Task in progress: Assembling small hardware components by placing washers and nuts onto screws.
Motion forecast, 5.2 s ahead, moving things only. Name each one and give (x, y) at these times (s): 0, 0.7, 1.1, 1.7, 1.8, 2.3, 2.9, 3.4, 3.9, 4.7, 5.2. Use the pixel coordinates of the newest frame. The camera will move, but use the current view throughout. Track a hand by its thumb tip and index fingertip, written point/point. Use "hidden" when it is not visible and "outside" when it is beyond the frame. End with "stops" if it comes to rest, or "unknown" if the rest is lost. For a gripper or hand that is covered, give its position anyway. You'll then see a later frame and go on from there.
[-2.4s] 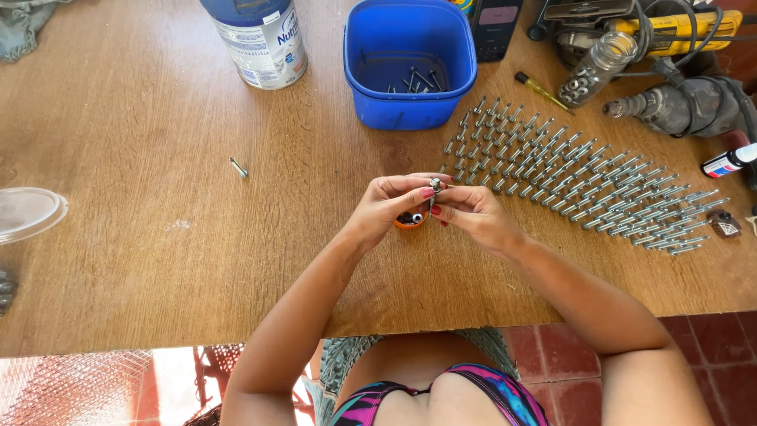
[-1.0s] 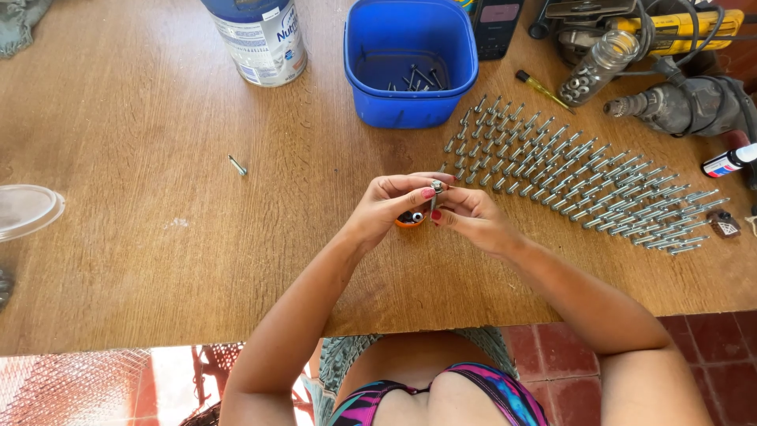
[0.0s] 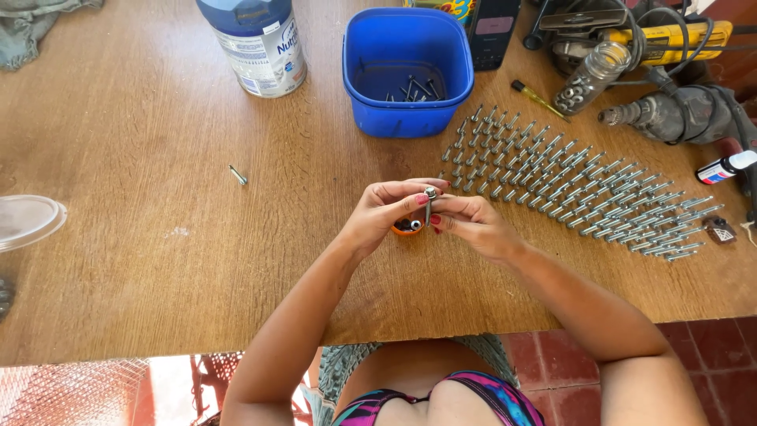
hex-head screw with washer: (429, 202) (429, 200) (433, 206) (430, 196) (437, 187) (435, 181) (405, 65) hidden hidden hidden hidden
silver hex-head screw: (238, 175) (238, 175) (238, 175) (238, 175) (238, 175) (238, 175) (238, 175) (238, 175) (235, 177) (426, 152) (425, 179)
metal and black rubber washer: (415, 225) (415, 225) (415, 225) (415, 225) (415, 225) hidden hidden hidden hidden (411, 177) (414, 176)
left hand: (430, 200)/(440, 192) (427, 199)/(438, 190) (433, 205)/(442, 194) (428, 201)/(433, 177) (427, 207)/(426, 170) (413, 229)/(417, 223) (401, 222)/(403, 232) (411, 222)/(416, 230) (420, 223)/(414, 229) (411, 183)/(411, 172) (415, 181)/(408, 173)
right hand: (430, 219)/(418, 213) (426, 221)/(420, 216) (422, 229)/(423, 221) (427, 217)/(420, 210) (435, 208)/(426, 201) (434, 201)/(429, 195) (415, 69)/(417, 66) (373, 52)/(389, 59) (242, 178)/(232, 171) (425, 159)/(419, 147) (438, 183)/(430, 176)

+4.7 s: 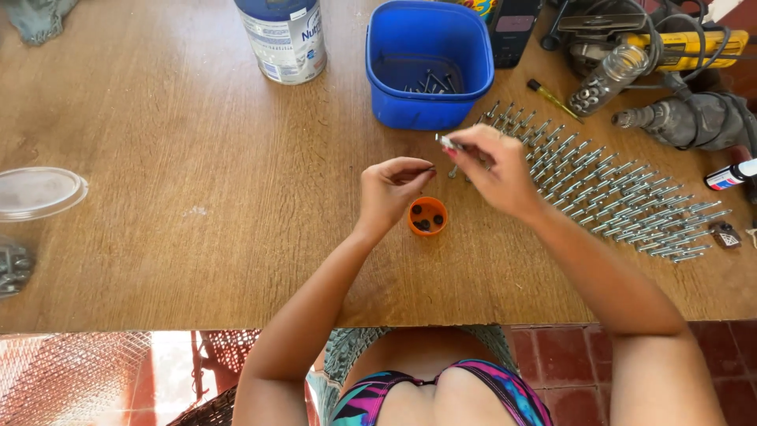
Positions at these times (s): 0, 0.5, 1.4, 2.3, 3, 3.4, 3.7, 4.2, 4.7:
silver hex-head screw: (451, 144) (447, 171) (456, 172) (453, 174) (455, 174) (456, 180) (452, 174) stops
left hand: (432, 175)/(433, 165) (437, 173)/(430, 165) (448, 185)/(441, 165) stops
right hand: (449, 151)/(444, 139) (461, 176)/(454, 168) (469, 179)/(464, 159) (468, 177)/(460, 170) (465, 180)/(464, 168) (472, 171)/(462, 196) (462, 183)/(467, 160) (468, 172)/(461, 181) (461, 180)/(461, 171)

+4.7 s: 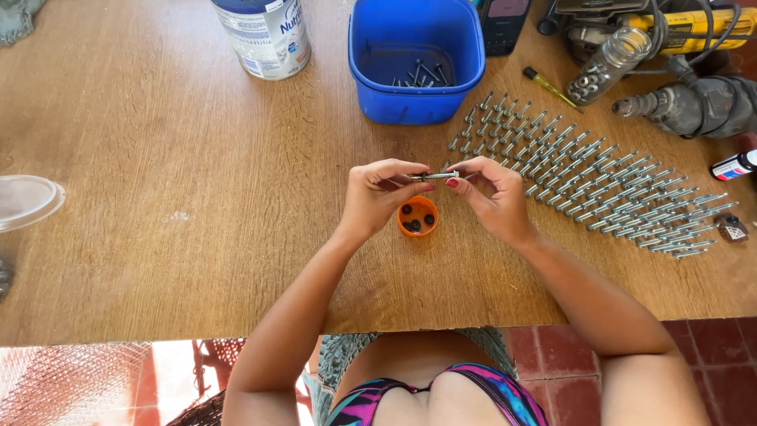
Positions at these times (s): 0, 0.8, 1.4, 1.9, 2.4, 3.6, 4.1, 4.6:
right hand: (448, 180)/(448, 170) (446, 184)/(449, 174) (447, 182)/(450, 173) (456, 180)/(453, 197) (443, 182)/(446, 173) (454, 175)/(451, 199) (446, 185)/(449, 171) (459, 172)/(453, 203)

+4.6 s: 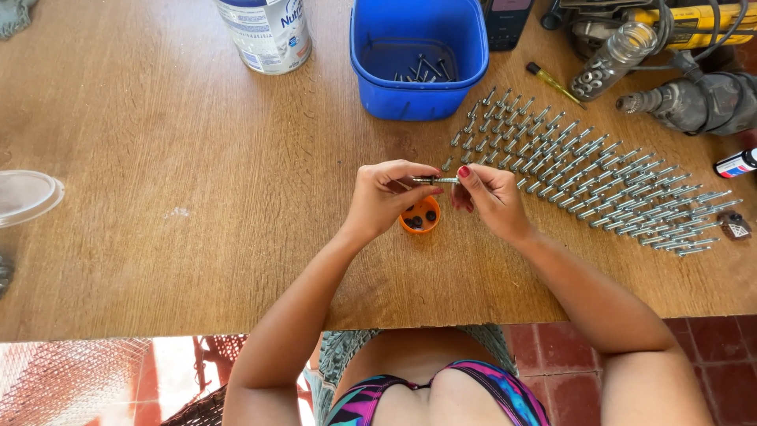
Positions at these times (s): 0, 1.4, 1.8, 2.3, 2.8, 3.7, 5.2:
right hand: (461, 168)/(455, 199) (446, 181)/(447, 170) (456, 170)/(452, 197) (445, 182)/(445, 175) (452, 173)/(446, 202) (454, 176)/(447, 186) (451, 180)/(451, 200)

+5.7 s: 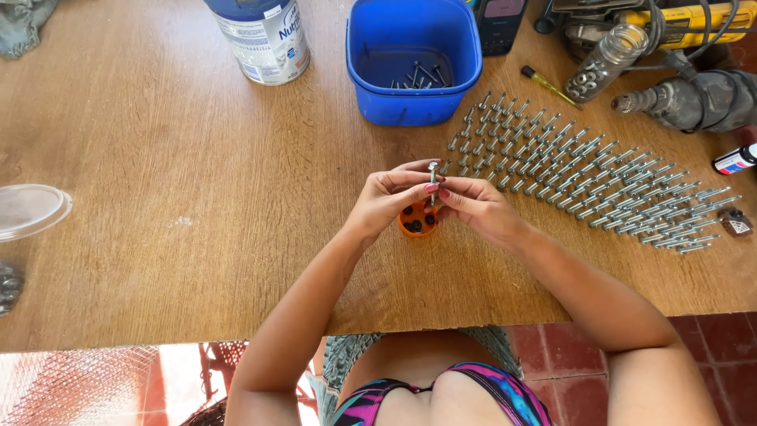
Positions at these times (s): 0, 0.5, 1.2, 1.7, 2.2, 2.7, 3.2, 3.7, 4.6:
silver hex-head screw: (433, 180) (438, 188) (437, 190) (440, 194) (444, 198) (442, 196) (445, 200) (441, 197) (439, 198)
metal and black rubber washer: (433, 183) (438, 193) (437, 193) (440, 197) (444, 203) (442, 200) (445, 204) (441, 199) (440, 197)
left hand: (436, 188)/(438, 174) (442, 201)/(446, 188) (441, 201)/(445, 189) (442, 204)/(447, 192) (444, 210)/(448, 197) (441, 208)/(447, 194) (445, 210)/(450, 197) (439, 207)/(445, 192) (439, 206)/(445, 192)
right hand: (443, 192)/(422, 186) (436, 207)/(436, 199) (440, 204)/(430, 200) (442, 210)/(427, 200) (437, 222)/(446, 210) (440, 214)/(430, 207) (433, 223)/(444, 209) (445, 211)/(430, 206) (441, 210)/(431, 206)

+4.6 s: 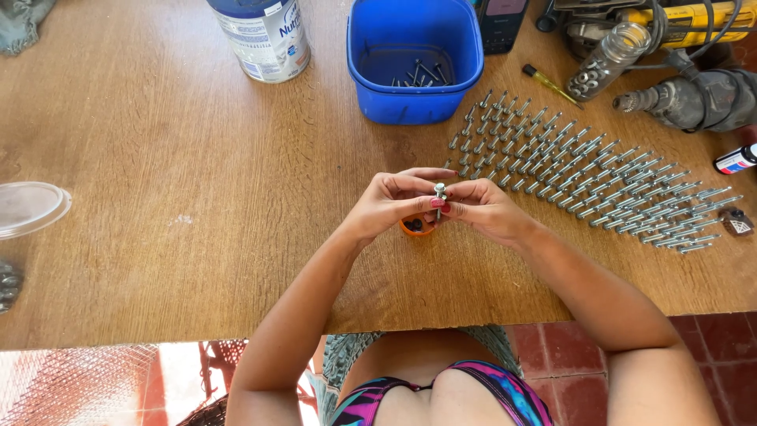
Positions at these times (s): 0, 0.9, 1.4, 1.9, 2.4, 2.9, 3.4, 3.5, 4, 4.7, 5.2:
right hand: (441, 208)/(431, 204) (442, 207)/(427, 202) (435, 215)/(429, 202) (440, 209)/(426, 201) (435, 211)/(428, 203) (438, 218)/(435, 204) (435, 217)/(427, 206) (434, 221)/(433, 208) (435, 215)/(426, 209) (433, 218)/(420, 212) (429, 230)/(428, 211)

